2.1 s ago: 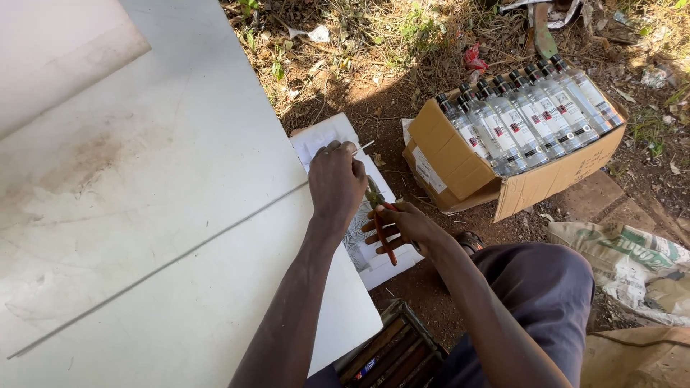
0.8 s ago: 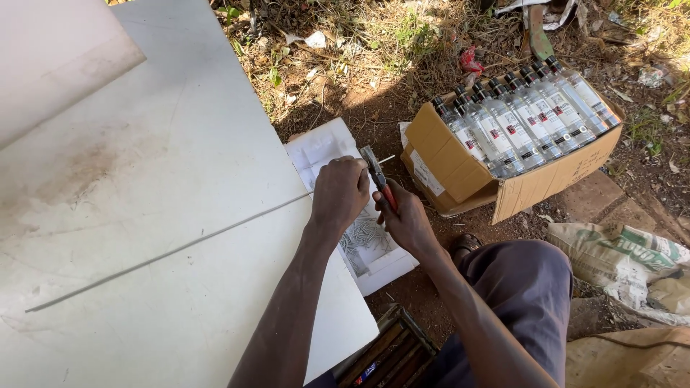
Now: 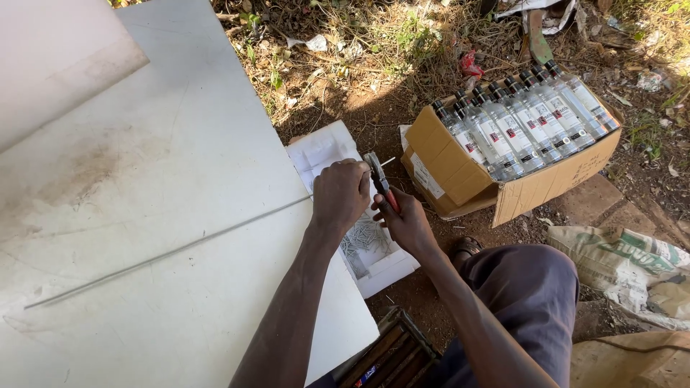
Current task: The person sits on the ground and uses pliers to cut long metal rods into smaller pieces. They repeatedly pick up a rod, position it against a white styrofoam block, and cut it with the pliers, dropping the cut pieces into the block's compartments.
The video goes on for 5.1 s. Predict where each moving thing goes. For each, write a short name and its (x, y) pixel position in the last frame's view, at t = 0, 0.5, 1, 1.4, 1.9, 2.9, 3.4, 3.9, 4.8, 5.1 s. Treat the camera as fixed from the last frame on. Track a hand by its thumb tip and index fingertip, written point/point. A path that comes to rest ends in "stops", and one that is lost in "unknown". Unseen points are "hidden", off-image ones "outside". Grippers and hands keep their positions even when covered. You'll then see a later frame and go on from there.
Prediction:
red-handled pliers: (384, 189) (391, 191) (390, 187) (372, 209) (374, 213) (388, 191) (380, 187) (381, 185) (385, 200) (392, 191)
long thin metal rod: (210, 235) (202, 245) (210, 246) (201, 268) (204, 267) (228, 256) (231, 241) (234, 240) (223, 242) (239, 241)
left hand: (364, 176)/(365, 177) (358, 169)/(360, 170) (358, 169)/(359, 170) (349, 163)/(352, 164) (345, 168)/(352, 159) (351, 169)/(355, 166) (358, 175)/(359, 185) (361, 172)/(362, 183) stops
right hand: (376, 195)/(375, 209) (386, 194)/(378, 213) (387, 196)/(390, 199) (374, 201)/(366, 217) (373, 205)/(361, 215) (382, 200)/(381, 218) (374, 196)/(371, 210) (381, 186)/(378, 222) (391, 192)/(393, 225) (386, 199)/(392, 218)

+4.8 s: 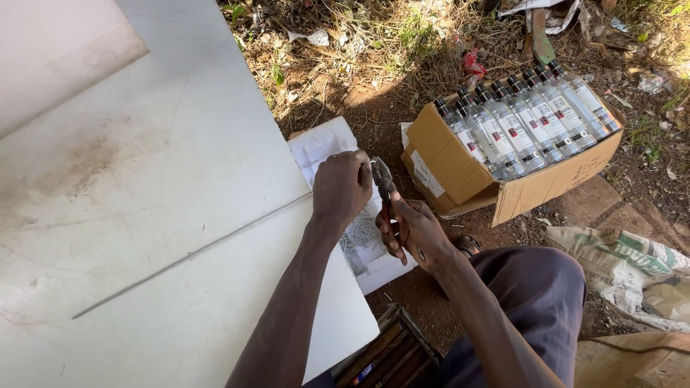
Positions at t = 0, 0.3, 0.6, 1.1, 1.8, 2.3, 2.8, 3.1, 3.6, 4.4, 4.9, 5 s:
red-handled pliers: (389, 198) (396, 189) (382, 201) (376, 219) (394, 195) (384, 189) (380, 184) (381, 183) (381, 183) (392, 187) stops
long thin metal rod: (225, 237) (241, 236) (225, 243) (226, 249) (231, 243) (245, 236) (247, 231) (250, 232) (249, 229) (254, 225) (255, 222) (260, 218)
left hand: (363, 167)/(364, 174) (364, 165)/(364, 176) (361, 164)/(363, 168) (354, 161)/(360, 154) (354, 164)/(359, 157) (359, 166)/(360, 154) (363, 171)/(361, 142) (363, 172)/(362, 141) (364, 172)/(366, 135) (360, 163)/(360, 168) stops
right hand: (395, 190)/(397, 224) (390, 197)/(396, 216) (387, 197)/(390, 224) (374, 217)/(372, 233) (390, 197)/(384, 212) (378, 197)/(375, 208) (375, 193)/(369, 201) (374, 193)/(368, 201) (380, 187)/(377, 215) (385, 192)/(387, 216) (387, 191)/(397, 222) (386, 195)/(398, 217)

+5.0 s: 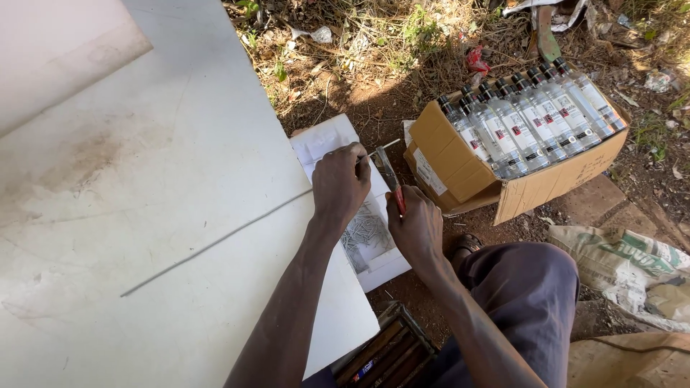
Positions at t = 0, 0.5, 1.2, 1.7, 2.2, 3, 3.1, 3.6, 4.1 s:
red-handled pliers: (394, 185) (383, 212) (390, 188) (384, 182) (389, 180) (396, 188) (388, 193) (387, 188) (381, 206)
long thin metal rod: (260, 217) (245, 227) (253, 224) (270, 219) (273, 218) (271, 217) (263, 222) (270, 226) (260, 232)
left hand: (361, 161)/(363, 163) (356, 160)/(361, 157) (353, 162)/(358, 155) (362, 168)/(361, 181) (367, 166)/(363, 184) (363, 166)/(363, 176) (362, 165)/(362, 175) (360, 161)/(360, 172) (353, 160)/(358, 160)
right hand: (386, 194)/(398, 215) (385, 202)/(390, 222) (383, 195)/(378, 208) (378, 191)/(372, 197) (383, 184)/(384, 214) (389, 193)/(390, 223) (391, 190)/(385, 226) (381, 193)/(391, 212) (382, 191)/(390, 218)

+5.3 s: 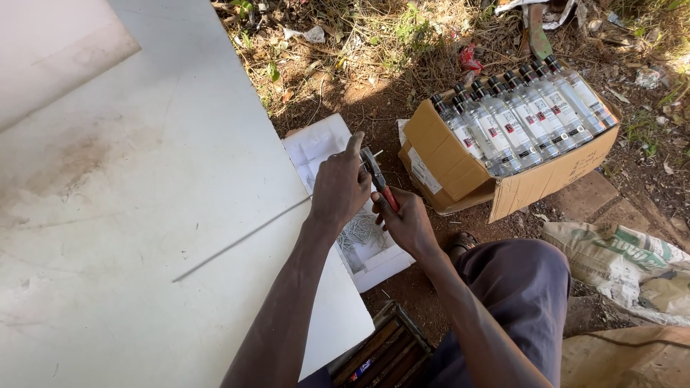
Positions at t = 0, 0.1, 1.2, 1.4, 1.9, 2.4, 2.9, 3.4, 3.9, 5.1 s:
red-handled pliers: (381, 185) (381, 184) (386, 178) (391, 186) (378, 198) (382, 199) (382, 211) (381, 177) (366, 173) (372, 169)
long thin metal rod: (278, 217) (278, 216) (289, 200) (285, 203) (274, 211) (273, 223) (269, 207) (274, 199) (285, 202) (279, 209)
left hand: (357, 172)/(361, 135) (357, 171)/(358, 137) (366, 166)/(362, 183) (363, 164)/(360, 177) (357, 162)/(355, 173) (345, 153)/(346, 157) (342, 155)/(347, 147) (341, 159)/(344, 146) (343, 163)/(339, 140) (338, 153)/(329, 127)
right hand: (375, 193)/(373, 208) (376, 192)/(374, 210) (377, 186)/(374, 207) (381, 190)/(379, 207) (376, 189)/(385, 224) (378, 190)/(390, 210) (378, 206)/(387, 225) (373, 186)/(376, 199) (360, 182)/(362, 197) (373, 185)/(369, 192)

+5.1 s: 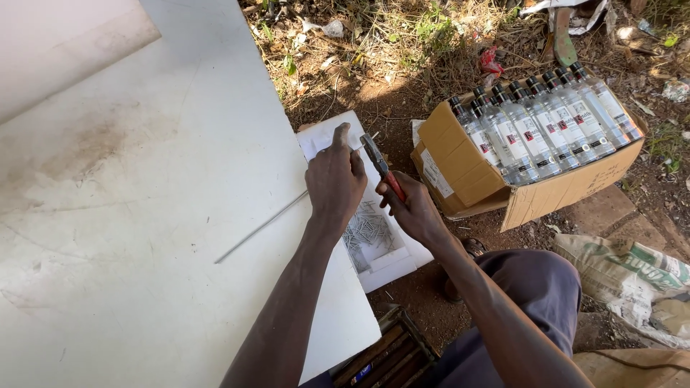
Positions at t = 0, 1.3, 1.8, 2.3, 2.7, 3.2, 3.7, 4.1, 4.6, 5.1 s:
red-handled pliers: (385, 171) (390, 183) (382, 183) (393, 183) (385, 196) (397, 177) (382, 172) (381, 172) (387, 177) (388, 181)
long thin metal rod: (290, 206) (296, 208) (294, 209) (296, 207) (297, 198) (306, 192) (311, 195) stops
left hand: (352, 153)/(345, 126) (348, 153)/(351, 145) (348, 151)/(353, 145) (349, 155)/(355, 150) (356, 153)/(361, 144) (355, 154)/(357, 151) (358, 158)/(361, 157) (359, 160)/(360, 158) stops
right hand: (385, 188)/(381, 194) (386, 187)/(381, 207) (381, 187)/(377, 210) (387, 189)/(391, 212) (383, 190)/(383, 215) (391, 184)/(389, 202) (378, 182)/(377, 193) (381, 174)/(383, 207) (380, 186)/(377, 201) (387, 189)/(387, 204)

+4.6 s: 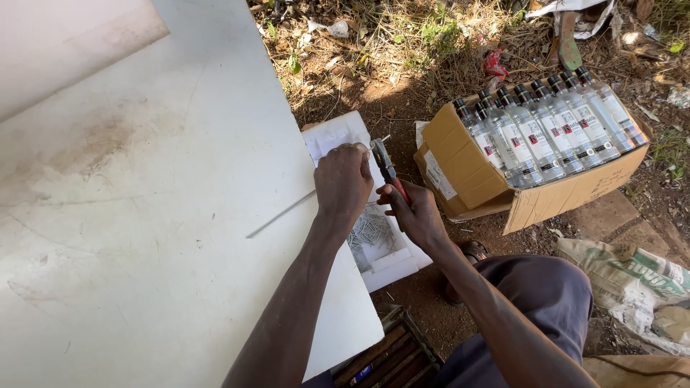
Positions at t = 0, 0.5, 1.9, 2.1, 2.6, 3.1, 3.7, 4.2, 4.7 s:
red-handled pliers: (391, 177) (393, 180) (385, 196) (387, 196) (385, 204) (384, 212) (397, 175) (383, 172) (386, 173)
long thin metal rod: (316, 191) (315, 194) (310, 196) (311, 195) (313, 183) (313, 189) (324, 178) (330, 183) (330, 183)
left hand: (364, 157)/(363, 155) (362, 158)/(361, 160) (361, 152)/(360, 164) (358, 155)/(361, 162) (359, 149)/(364, 136) (353, 153)/(358, 139) (360, 151)/(361, 149) (365, 158)/(366, 156) (371, 164)/(369, 156)
right hand: (385, 185)/(381, 200) (392, 188)/(391, 203) (386, 184)/(389, 211) (388, 186)/(391, 210) (381, 192)/(386, 213) (382, 205)/(389, 221) (390, 187)/(385, 190) (377, 181)/(379, 195) (377, 176)/(383, 194)

